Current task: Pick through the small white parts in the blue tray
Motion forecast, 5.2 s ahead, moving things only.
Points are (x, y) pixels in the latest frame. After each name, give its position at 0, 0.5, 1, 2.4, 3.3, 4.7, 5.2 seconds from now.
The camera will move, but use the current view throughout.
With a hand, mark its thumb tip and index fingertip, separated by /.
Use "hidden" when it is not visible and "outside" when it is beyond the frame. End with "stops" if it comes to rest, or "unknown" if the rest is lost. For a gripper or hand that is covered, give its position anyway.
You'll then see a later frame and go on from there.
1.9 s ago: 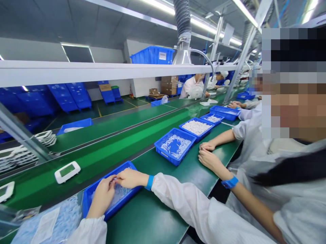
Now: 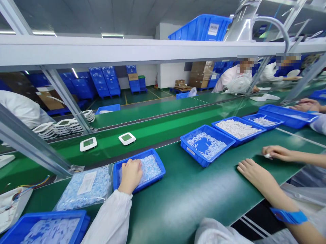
white device housing with LCD screen: (127, 138) (127, 138) (127, 138) (127, 138) (160, 128) outside outside
left hand: (139, 164)/(140, 168) (135, 159)/(136, 160) (137, 159)/(138, 163) (136, 160)/(138, 162) (136, 160)/(137, 165) unknown

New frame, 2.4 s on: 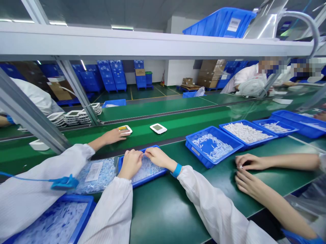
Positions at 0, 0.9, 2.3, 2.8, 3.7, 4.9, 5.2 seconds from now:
white device housing with LCD screen: (158, 128) (167, 126) (27, 233) outside outside stops
right hand: (146, 154)/(146, 158) (170, 128)/(175, 125) outside/(59, 210) outside/(16, 207) (112, 158)/(112, 160) (142, 149)/(144, 154) (141, 150)/(143, 156)

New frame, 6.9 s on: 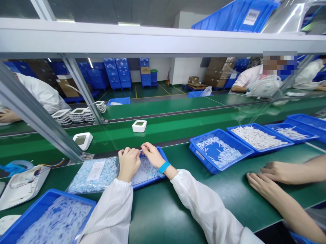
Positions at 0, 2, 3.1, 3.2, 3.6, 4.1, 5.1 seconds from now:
left hand: (138, 152)/(140, 156) (143, 160)/(144, 161) (143, 161)/(145, 162) (143, 160)/(145, 161) (143, 156)/(144, 158) (140, 153)/(144, 151) (145, 156)/(145, 158)
right hand: (142, 147)/(141, 151) (191, 136)/(190, 133) (153, 161)/(153, 164) (152, 159)/(153, 163) (144, 155)/(144, 155) (144, 154)/(145, 154) (146, 151)/(148, 157)

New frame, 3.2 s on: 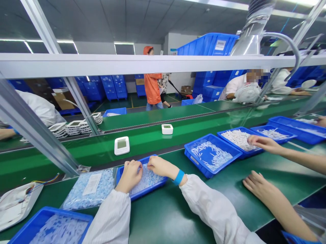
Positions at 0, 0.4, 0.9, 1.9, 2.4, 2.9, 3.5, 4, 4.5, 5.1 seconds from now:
left hand: (140, 168)/(142, 169) (140, 165)/(141, 166) (137, 161)/(141, 159) (141, 164)/(142, 167) (141, 162)/(142, 165) (141, 162)/(141, 164) (141, 163)/(142, 165) (139, 165)/(142, 168) (141, 162)/(142, 162) (144, 163)/(143, 163)
right hand: (149, 167)/(150, 171) (141, 164)/(141, 164) (141, 162)/(141, 163) (142, 159)/(145, 165) (142, 158)/(145, 167) (142, 159)/(146, 165) (142, 161)/(147, 167) (142, 165)/(144, 167) (143, 162)/(145, 164) (143, 160)/(147, 166)

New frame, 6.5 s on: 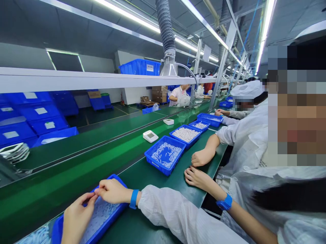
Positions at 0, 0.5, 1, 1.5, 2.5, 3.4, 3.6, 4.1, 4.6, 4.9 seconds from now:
small white plastic part: (96, 194) (98, 196) (96, 192) (93, 191) outside hidden hidden hidden hidden hidden
left hand: (97, 195)/(96, 196) (95, 197)/(100, 196) (94, 194)/(98, 191) (88, 198)/(94, 201) outside unknown
right hand: (97, 192)/(101, 194) (99, 193)/(102, 197) (94, 188)/(102, 193) (94, 189)/(99, 195) outside unknown

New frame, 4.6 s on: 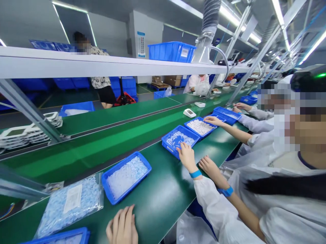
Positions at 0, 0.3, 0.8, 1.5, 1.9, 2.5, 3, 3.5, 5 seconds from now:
right hand: (178, 149)/(177, 146) (161, 159)/(159, 159) (132, 171)/(134, 173) (126, 161)/(125, 163) (126, 163)/(126, 163) (123, 164)/(125, 168) (125, 161)/(125, 163) (126, 159)/(126, 159) (127, 160)/(129, 163)

